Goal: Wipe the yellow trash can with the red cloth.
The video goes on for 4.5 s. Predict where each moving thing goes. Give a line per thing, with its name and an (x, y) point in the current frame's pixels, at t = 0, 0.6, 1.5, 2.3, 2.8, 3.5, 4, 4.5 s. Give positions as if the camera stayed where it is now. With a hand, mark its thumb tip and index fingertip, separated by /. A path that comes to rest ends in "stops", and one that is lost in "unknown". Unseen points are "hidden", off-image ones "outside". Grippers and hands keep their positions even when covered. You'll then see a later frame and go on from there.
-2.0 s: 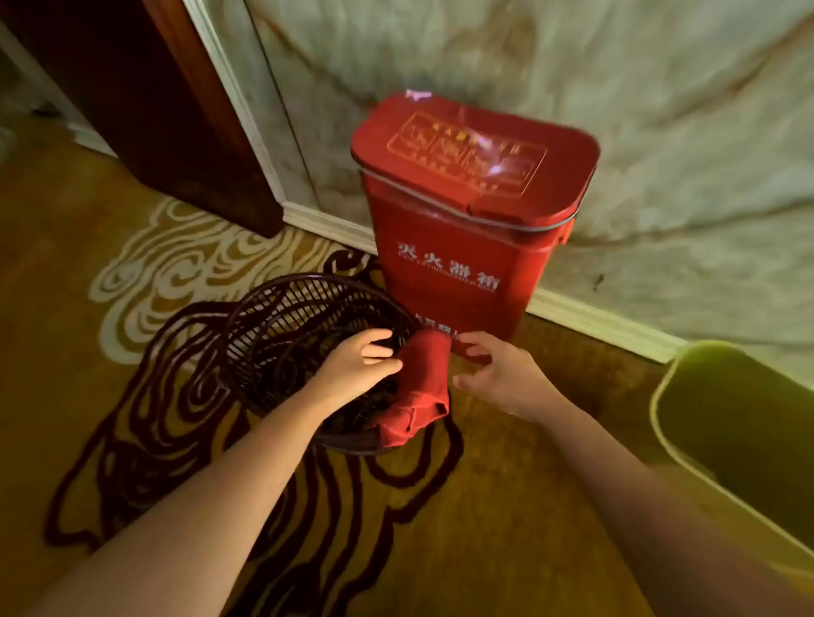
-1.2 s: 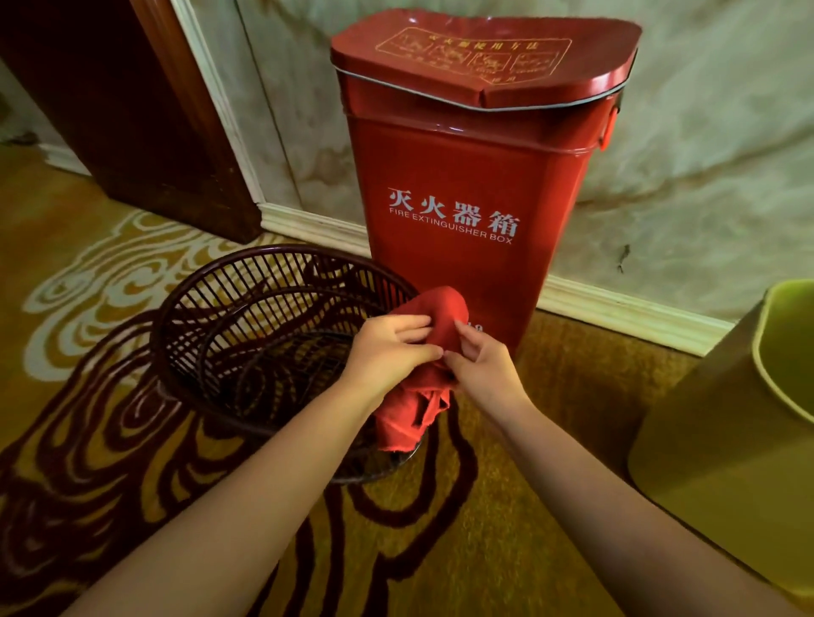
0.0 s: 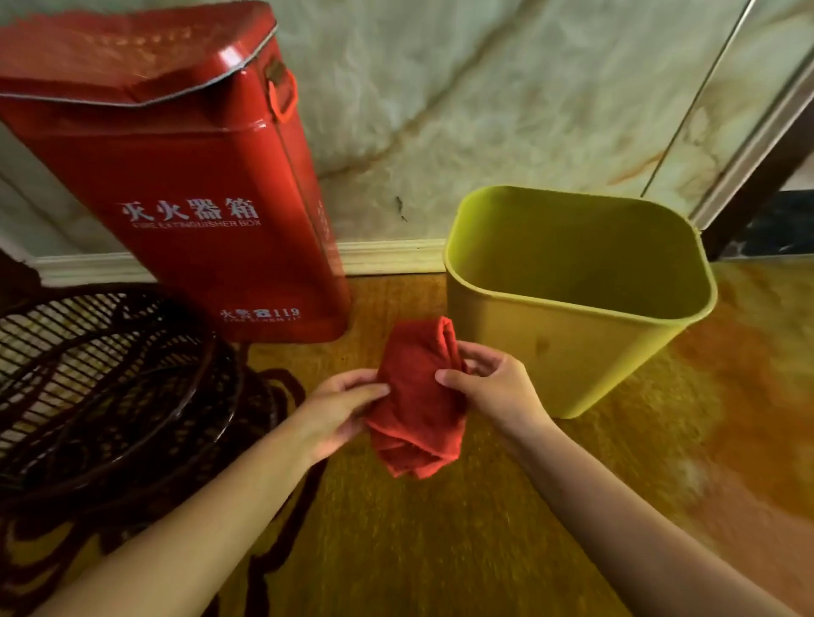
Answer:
red cloth: (418, 397) (553, 425) (552, 291) (570, 286) (584, 310) (613, 282) (586, 264) (583, 287)
yellow trash can: (572, 299) (565, 294) (510, 298) (511, 285) (512, 284) (532, 263) (501, 271) (504, 252)
left hand: (390, 393)/(397, 376) (520, 292)/(534, 284) (479, 224)/(489, 204) (456, 248)/(488, 204) (453, 253)/(478, 211) (550, 189)/(559, 184) (482, 198)/(517, 161) (519, 175)/(527, 153)
right hand: (433, 379)/(438, 346) (572, 404)/(582, 389) (523, 264)/(555, 220) (553, 242)/(579, 212) (584, 265)/(603, 244) (586, 243)/(629, 194) (576, 223)/(595, 190) (574, 237)/(601, 213)

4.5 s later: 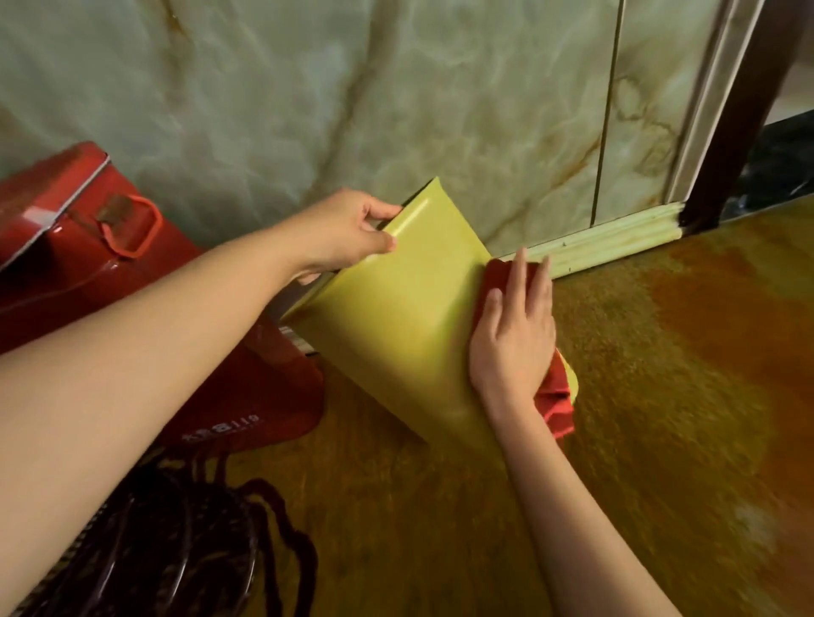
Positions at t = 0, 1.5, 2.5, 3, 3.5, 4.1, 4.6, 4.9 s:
red cloth: (521, 347) (497, 341) (496, 365) (466, 376) (513, 321) (505, 344) (480, 356) (535, 421)
yellow trash can: (422, 324) (413, 316) (400, 334) (430, 326) (455, 307) (417, 337) stops
left hand: (399, 243)/(410, 211) (393, 321)/(398, 253) (373, 308)/(387, 251) (320, 380)/(363, 334) (472, 263)/(494, 244) (423, 267)/(433, 237) (433, 256)/(447, 239) (417, 255)/(428, 242)
right hand: (495, 288)/(523, 249) (488, 305)/(504, 262) (479, 323)/(500, 287) (432, 354)/(451, 306) (504, 294)/(532, 241) (474, 320)/(502, 266) (453, 326)/(482, 271) (543, 385)/(566, 354)

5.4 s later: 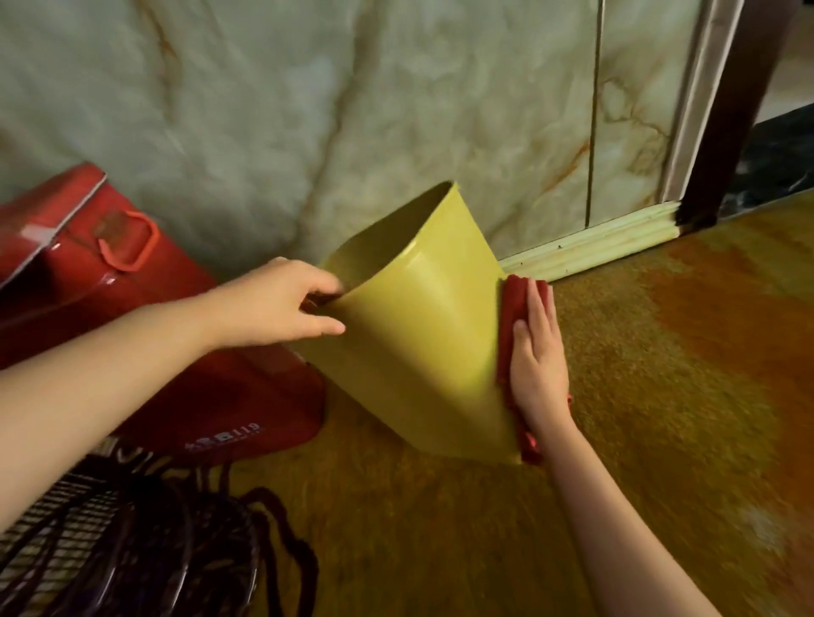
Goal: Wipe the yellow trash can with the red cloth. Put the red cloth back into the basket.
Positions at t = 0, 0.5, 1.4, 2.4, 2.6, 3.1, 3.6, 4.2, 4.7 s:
red cloth: (524, 363) (467, 349) (444, 428) (400, 583) (297, 605) outside (119, 586) (113, 589) (126, 575)
yellow trash can: (422, 324) (385, 334) (359, 357) (377, 362) stops
left hand: (347, 338)/(347, 315) (397, 298)/(408, 284) (356, 382)/(365, 343) (393, 547)/(393, 521) (293, 566)/(293, 535) outside (85, 574)/(88, 550) (57, 561)/(112, 556) (75, 587)/(77, 555)
right hand: (518, 316)/(531, 274) (419, 357)/(491, 286) (410, 436)/(469, 363) (389, 547)/(413, 455) (305, 561)/(320, 462) outside/(0, 476) (153, 540)/(167, 500) (147, 540)/(149, 499) (151, 523)/(157, 481)

